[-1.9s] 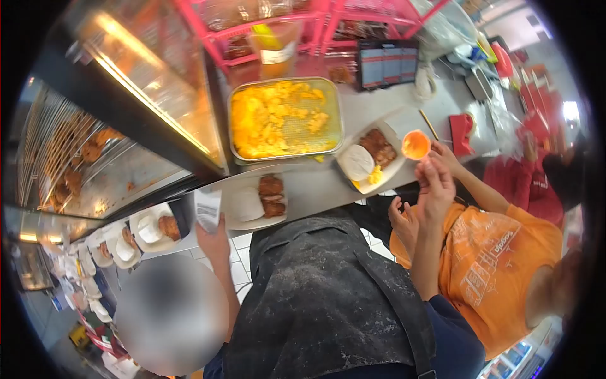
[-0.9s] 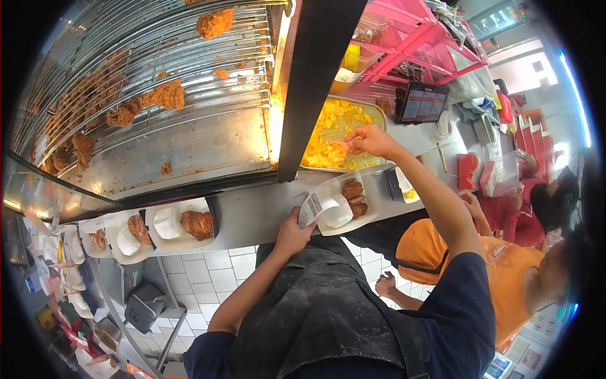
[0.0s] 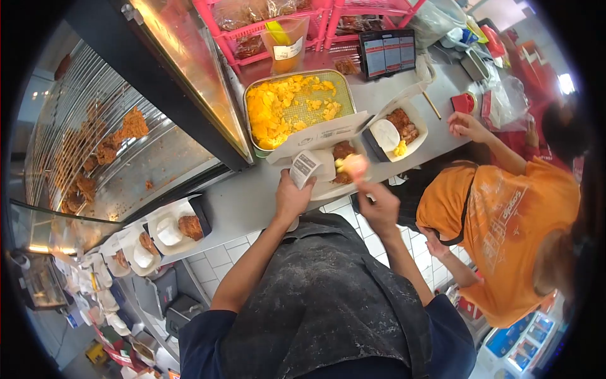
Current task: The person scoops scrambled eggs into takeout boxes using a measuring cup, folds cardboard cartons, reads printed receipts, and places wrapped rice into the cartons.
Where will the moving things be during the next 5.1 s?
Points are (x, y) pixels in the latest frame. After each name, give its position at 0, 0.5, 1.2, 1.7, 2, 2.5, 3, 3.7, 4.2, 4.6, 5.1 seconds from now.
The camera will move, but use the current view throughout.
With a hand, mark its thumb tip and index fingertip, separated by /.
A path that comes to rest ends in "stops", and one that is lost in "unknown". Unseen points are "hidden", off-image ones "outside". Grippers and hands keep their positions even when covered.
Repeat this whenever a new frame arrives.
orange measuring cup: (354, 166) (355, 182) (334, 78) (286, 116) (289, 130) (276, 133) (286, 126) (292, 103) (223, 195) (208, 219) (215, 231)
printed paper receipt: (304, 169) (301, 180) (366, 161) hidden hidden hidden hidden hidden hidden hidden hidden
takeout box with rice and large chicken piece: (178, 227) (178, 227) (178, 227) (178, 227) (178, 227) (178, 227) (178, 227) (203, 222) (215, 212) (213, 214) (213, 217)
left hand: (313, 176)/(291, 169) (311, 193)/(299, 178) (364, 182)/(370, 171) (320, 192)/(313, 189) (332, 192)/(322, 187) (285, 205)/(281, 196) (168, 256)/(172, 257) (182, 236)/(179, 235) (207, 225)/(184, 217) (198, 228)/(184, 216) (188, 223)/(190, 220)
right hand: (362, 187)/(362, 181) (359, 202)/(360, 197) (353, 75)/(353, 71) (301, 122)/(297, 122) (295, 121)/(294, 121) (284, 137)/(283, 137) (292, 107)/(292, 107) (303, 86)/(302, 85) (244, 198)/(242, 195) (222, 237)/(217, 236) (228, 242)/(227, 242)

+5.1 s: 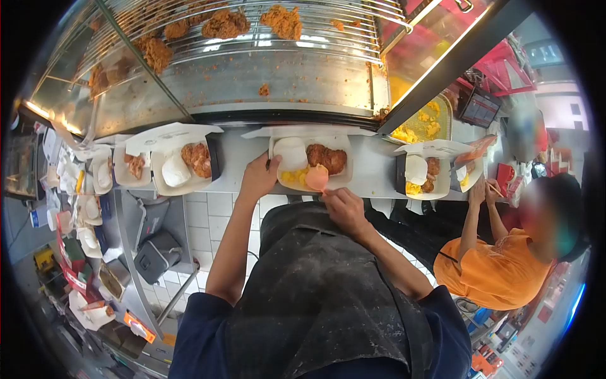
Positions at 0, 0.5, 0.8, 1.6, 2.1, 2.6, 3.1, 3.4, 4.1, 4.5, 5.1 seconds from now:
orange measuring cup: (317, 177) (321, 176) (316, 179) (354, 183) (472, 99) (418, 108) (423, 119) (417, 120) (424, 124) (347, 158) (316, 170)
takeout box with rice and chopped chicken: (185, 166) (185, 166) (185, 166) (185, 166) (185, 166) (188, 168) (215, 171) (218, 170) (217, 164) (218, 167) (236, 165)
left hand: (279, 156)/(276, 154) (275, 152)/(270, 156) (277, 151)/(276, 159) (275, 154)/(273, 161) (225, 148)/(208, 142) (219, 171)/(213, 168) (248, 181)/(244, 175) (251, 177)/(248, 172) (249, 170)/(244, 163) (179, 169)/(172, 166) (200, 167)/(200, 166)
right hand: (326, 195)/(327, 194) (327, 199)/(333, 195) (331, 196)/(334, 190) (357, 195)/(357, 189) (470, 127)/(468, 119) (425, 106)/(425, 106) (428, 110)/(428, 114) (424, 112)/(424, 116) (438, 127)/(441, 130) (368, 169)/(366, 170) (328, 195)/(327, 190)

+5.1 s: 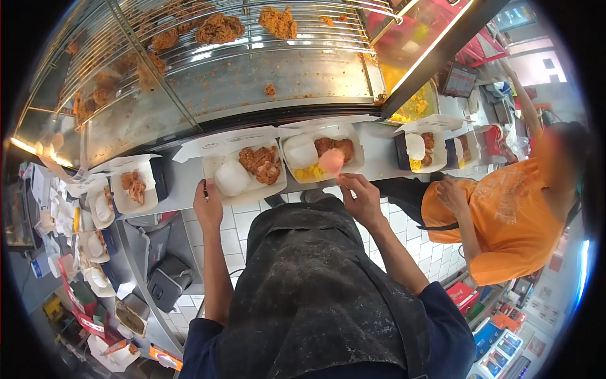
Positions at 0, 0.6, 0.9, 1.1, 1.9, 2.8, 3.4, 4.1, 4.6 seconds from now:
orange measuring cup: (331, 160) (435, 85) (418, 113) (405, 101) hidden (400, 107) (430, 84) (257, 171) (256, 185)
left hand: (210, 178)/(208, 178) (218, 178)/(213, 179) (217, 179)/(212, 181) (219, 176)/(213, 179) (217, 177)/(213, 181) (216, 178)/(211, 181) (252, 181)/(213, 165) (229, 183)/(211, 171) (227, 182)/(210, 169)
right hand: (347, 182)/(346, 177) (442, 87)/(442, 85) (423, 113)/(426, 111) (406, 101)/(408, 102) (404, 94)/(407, 97) (405, 107)/(407, 109) (440, 78)/(436, 79) (278, 194)/(274, 191) (272, 203)/(269, 199)

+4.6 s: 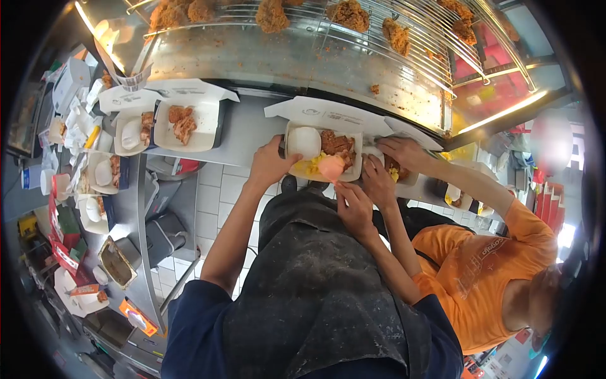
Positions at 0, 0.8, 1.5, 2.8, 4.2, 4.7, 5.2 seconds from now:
orange measuring cup: (330, 167) (513, 161) (463, 125) (466, 139) (456, 145) (496, 142) (319, 143)
takeout box with sliced chicken: (187, 126) (219, 134) (247, 135) (246, 135) (252, 135) (255, 133) (248, 139)
left hand: (298, 153)/(281, 136) (261, 144)/(257, 137) (295, 142)/(284, 148) (301, 140)/(285, 149) (308, 143)/(293, 144) (300, 142)/(288, 138) (230, 155)/(207, 107)
right hand: (339, 189)/(339, 184) (514, 176)/(515, 175) (465, 131)/(464, 132) (474, 141)/(471, 141) (466, 141)/(463, 143) (509, 145)/(506, 146) (349, 153)/(340, 150)

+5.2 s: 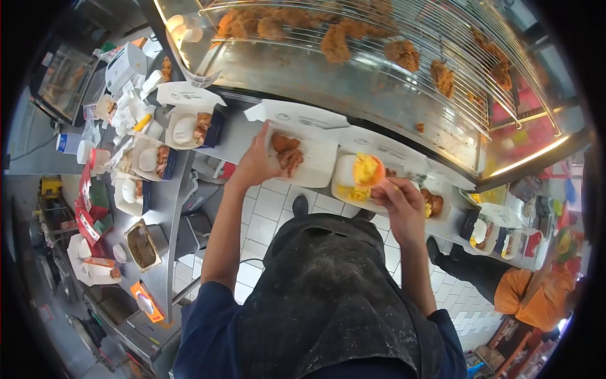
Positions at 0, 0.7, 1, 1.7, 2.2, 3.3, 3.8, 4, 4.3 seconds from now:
orange measuring cup: (368, 171) (278, 158) (279, 157) (278, 167) (439, 171) (314, 155) (534, 201) hidden hidden
left hand: (282, 169)/(267, 120) (264, 144)/(267, 145) (263, 143)/(266, 145) (264, 140)/(267, 145) (262, 139)/(261, 138) (263, 144)/(260, 144) (259, 144)/(254, 144) (243, 167)/(239, 165) (226, 217)/(229, 217)
right hand: (393, 184)/(385, 180) (288, 180)/(284, 173) (287, 178)/(284, 171) (294, 185)/(290, 179) (443, 197)/(446, 189) (335, 162)/(327, 159) (536, 217)/(536, 213) (535, 192)/(535, 187) (387, 214)/(382, 212)

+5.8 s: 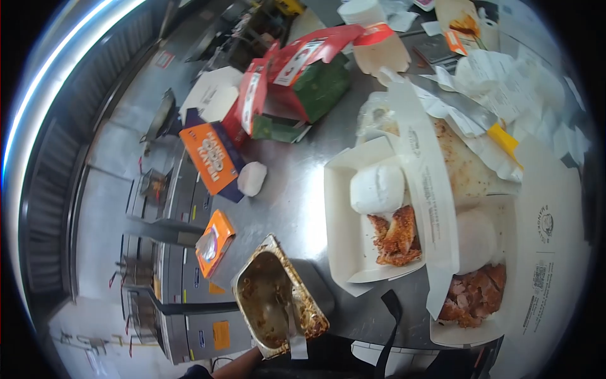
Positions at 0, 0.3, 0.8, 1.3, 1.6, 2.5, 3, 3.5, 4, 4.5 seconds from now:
orange and navy katsu carton: (210, 156) (210, 156) (206, 166) (215, 161) (232, 151) (200, 189) (203, 198) (183, 188) (194, 195) (297, 200)
white paper-wrapped rice: hidden hidden hidden hidden hidden hidden hidden (92, 190) (200, 188) (292, 187)
left hand: (287, 341)/(287, 343) (230, 312)/(231, 315) (204, 164)/(212, 160) (224, 153)/(231, 150) (225, 158)/(232, 155) (200, 203)/(210, 199) (202, 218)/(216, 208) (196, 224)/(211, 200) (240, 212)/(260, 206) (263, 184)/(263, 186)
right hand: (464, 289)/(473, 287) (467, 290)/(476, 288) (469, 298)/(479, 295) (429, 348)/(441, 338) unknown

